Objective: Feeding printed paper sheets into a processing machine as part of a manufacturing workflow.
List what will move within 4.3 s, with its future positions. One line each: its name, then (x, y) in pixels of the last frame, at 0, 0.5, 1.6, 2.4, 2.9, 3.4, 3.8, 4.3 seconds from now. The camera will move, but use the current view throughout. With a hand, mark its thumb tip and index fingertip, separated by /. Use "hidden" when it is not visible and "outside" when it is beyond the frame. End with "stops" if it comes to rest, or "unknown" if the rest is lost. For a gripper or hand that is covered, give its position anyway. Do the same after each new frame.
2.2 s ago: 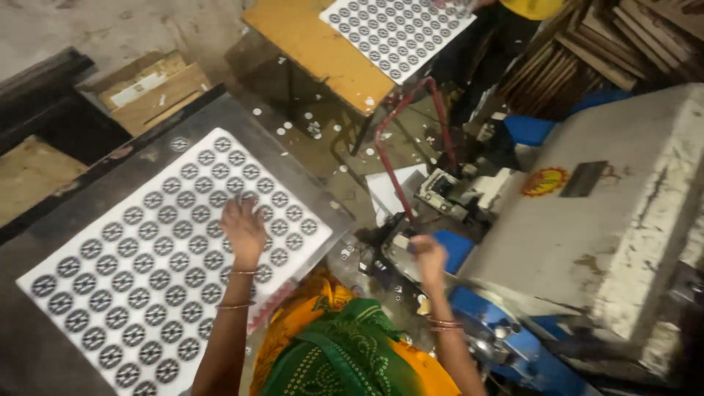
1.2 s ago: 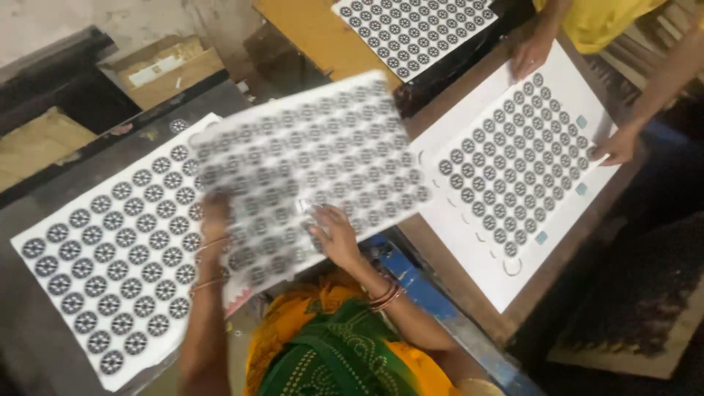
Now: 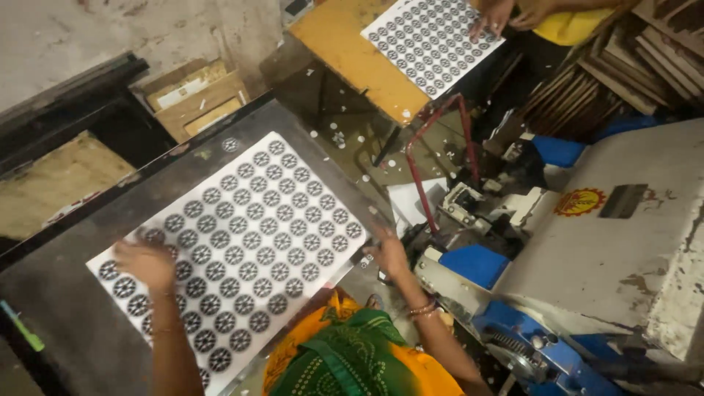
printed sheet of black circles: hidden hidden (230, 275) (236, 266) (272, 304) (272, 304) (272, 304) hidden
printed sheet of black circles: (433, 40) (433, 40) (433, 40) hidden hidden (568, 213) (334, 209) (217, 277)
left hand: (166, 231)/(138, 234) (338, 220)/(332, 206) (122, 294)/(116, 302) (127, 251)/(116, 249) (297, 226)/(288, 213) (400, 242)/(398, 234) (239, 236)/(235, 235) (102, 301)/(67, 308)
right hand: (365, 251)/(372, 225) (685, 284)/(664, 283) (325, 262)/(323, 245) (365, 255)/(368, 225) (570, 258)/(555, 262) (497, 217)/(519, 212) (372, 251)/(371, 237) (343, 265)/(343, 229)

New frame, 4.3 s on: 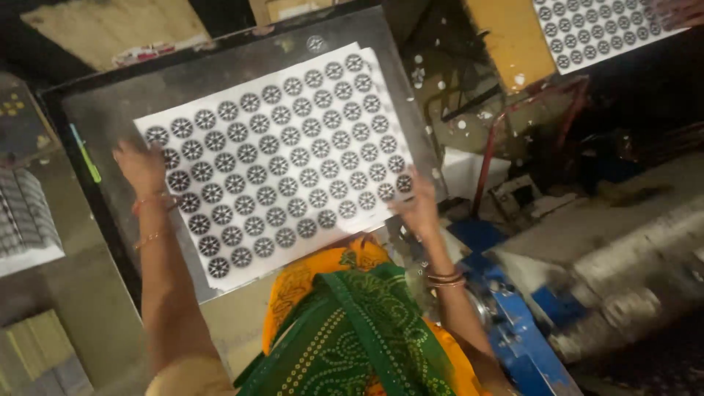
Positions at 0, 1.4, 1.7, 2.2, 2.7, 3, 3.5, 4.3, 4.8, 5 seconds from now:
printed sheet of black circles: (275, 165) (323, 170) (323, 170) hidden hidden hidden hidden hidden hidden hidden
printed sheet of black circles: hidden outside (515, 170) (292, 175) (281, 181) (263, 179) (270, 167) (270, 167) hidden hidden
printed sheet of black circles: (605, 27) (605, 27) (605, 27) (605, 27) hidden hidden hidden (507, 182) (274, 187) (265, 192)
left hand: (161, 147)/(131, 139) (461, 202)/(462, 187) (442, 183)/(438, 186) (199, 166)/(191, 166) (143, 151)/(119, 143) (142, 141)/(124, 127) (289, 124)/(284, 111) (408, 174)/(408, 168) (170, 188)/(159, 194) (153, 155)/(120, 150)
right hand: (390, 206)/(404, 172) (657, 279)/(664, 290) (473, 204)/(486, 188) (377, 215)/(376, 193) (343, 390)/outside outside outside/(631, 366) (466, 219)/(473, 200) (358, 226)/(363, 194) (384, 241)/(397, 191)

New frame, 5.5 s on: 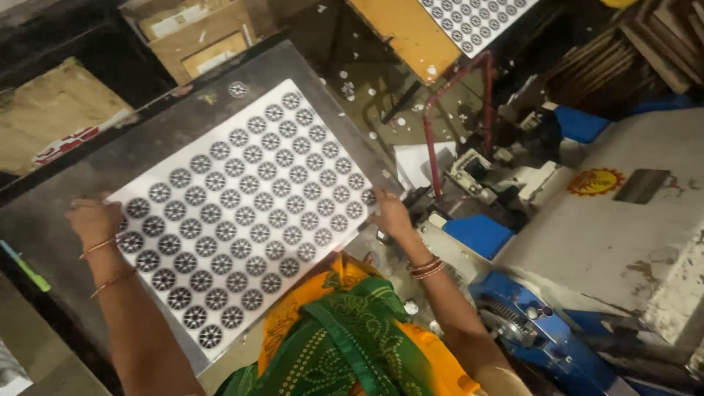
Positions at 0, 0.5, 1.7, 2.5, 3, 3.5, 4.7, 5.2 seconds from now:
printed sheet of black circles: (479, 20) (479, 20) (479, 20) hidden hidden (565, 170) (204, 227) (248, 234)
left hand: (121, 200)/(107, 194) (318, 172)/(316, 158) (129, 242)/(126, 239) (117, 199)/(102, 197) (318, 175)/(309, 158) (439, 199)/(436, 188) (111, 202)/(106, 201) (224, 175)/(211, 164)
right hand: (371, 219)/(375, 186) (592, 250)/(580, 241) (331, 225)/(328, 204) (364, 218)/(371, 179) (628, 238)/(613, 240) (479, 180)/(499, 167) (362, 223)/(367, 188) (404, 225)/(407, 216)

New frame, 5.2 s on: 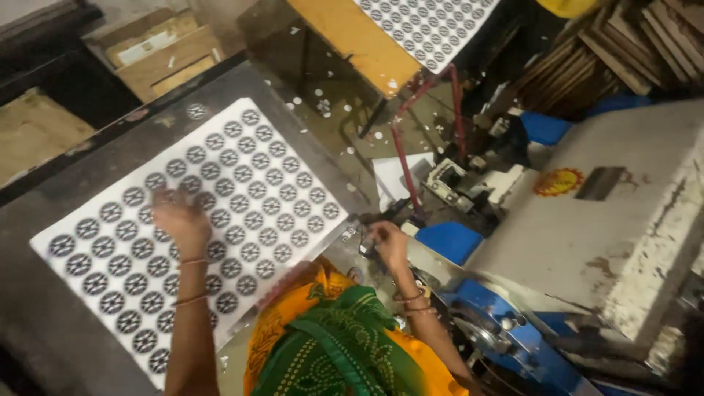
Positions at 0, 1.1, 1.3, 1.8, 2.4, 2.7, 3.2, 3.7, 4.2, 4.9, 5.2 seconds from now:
printed sheet of black circles: hidden (322, 182) (199, 231) (204, 247) (186, 247) (186, 247) (186, 247) (186, 247) hidden hidden hidden
printed sheet of black circles: (429, 27) (429, 27) (429, 27) hidden hidden hidden (516, 179) (241, 198) (234, 231) (244, 235) (248, 234)
stack of printed sheets: (192, 239) (192, 239) (192, 239) (192, 239) (192, 239) (192, 239) (192, 239) (192, 239) (192, 239) (217, 257) (228, 246)
left hand: (192, 200)/(178, 191) (231, 206)/(219, 211) (110, 260)/(84, 265) (66, 253)/(43, 247) (178, 213)/(158, 206) (288, 197)/(276, 181) (406, 221)/(405, 206) (164, 233)/(147, 234) (82, 254)/(58, 258) (102, 245)/(93, 246) (103, 242)/(93, 244)
right hand: (375, 235)/(376, 226) (347, 221)/(345, 205) (305, 233)/(301, 216) (329, 243)/(328, 195) (364, 240)/(366, 229) (563, 236)/(550, 239) (469, 192)/(493, 183) (355, 218)/(353, 204) (349, 241)/(341, 194) (345, 223)/(352, 206) (339, 197)/(351, 198)

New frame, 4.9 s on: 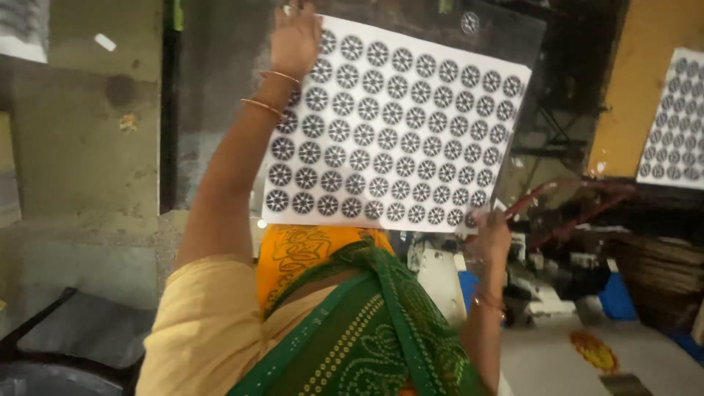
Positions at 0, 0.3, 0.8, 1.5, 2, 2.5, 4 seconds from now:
printed sheet of black circles: (391, 132) (409, 136) (412, 120) (390, 118) (387, 122) (397, 145) hidden
printed sheet of black circles: (676, 121) (676, 121) (676, 121) hidden hidden hidden (366, 146)
stack of printed sheets: (391, 134) (412, 138) (416, 121) (389, 120) (385, 123) (367, 160) (367, 160)
left hand: (321, 22)/(312, 13) (328, 21)/(317, 12) (325, 5)/outside (290, 40)/(268, 22) (300, 61)/(286, 39) (400, 137)/(401, 120) (287, 100)/(282, 93)
right hand: (469, 215)/(485, 209) (494, 194)/(494, 203) (499, 184)/(499, 192) (511, 176)/(501, 180) (492, 168)/(493, 166) (481, 280)/(486, 275) (439, 237)/(453, 220)

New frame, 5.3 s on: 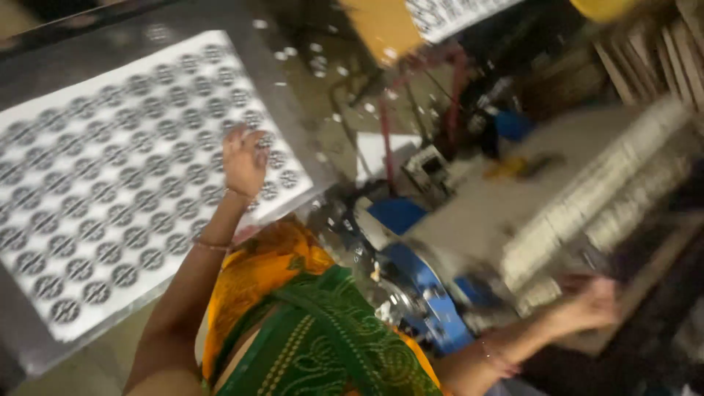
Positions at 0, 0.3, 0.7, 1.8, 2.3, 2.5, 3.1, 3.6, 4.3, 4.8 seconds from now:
printed sheet of black circles: hidden (570, 198) (373, 151) (138, 207) (95, 208) (95, 208) (95, 208) hidden hidden hidden
printed sheet of black circles: (456, 15) (456, 15) (456, 15) hidden hidden hidden (379, 162) (111, 229) (115, 220) (85, 211)
left hand: (265, 154)/(263, 136) (344, 186)/(347, 175) (295, 146)/(290, 140) (23, 176)/(16, 169) (182, 164)/(175, 148) (253, 181)/(252, 165) (312, 158)/(312, 155) (5, 223)/outside outside (200, 180)/(193, 159)
right hand: (591, 274)/(565, 275) (547, 219)/(546, 229) (335, 195)/(339, 175) (296, 232)/(303, 198) (388, 243)/(386, 241) (597, 312)/(572, 310) (321, 211)/(329, 188) (246, 238)/(245, 216) (270, 241)/(279, 201) (455, 286)/(444, 281)

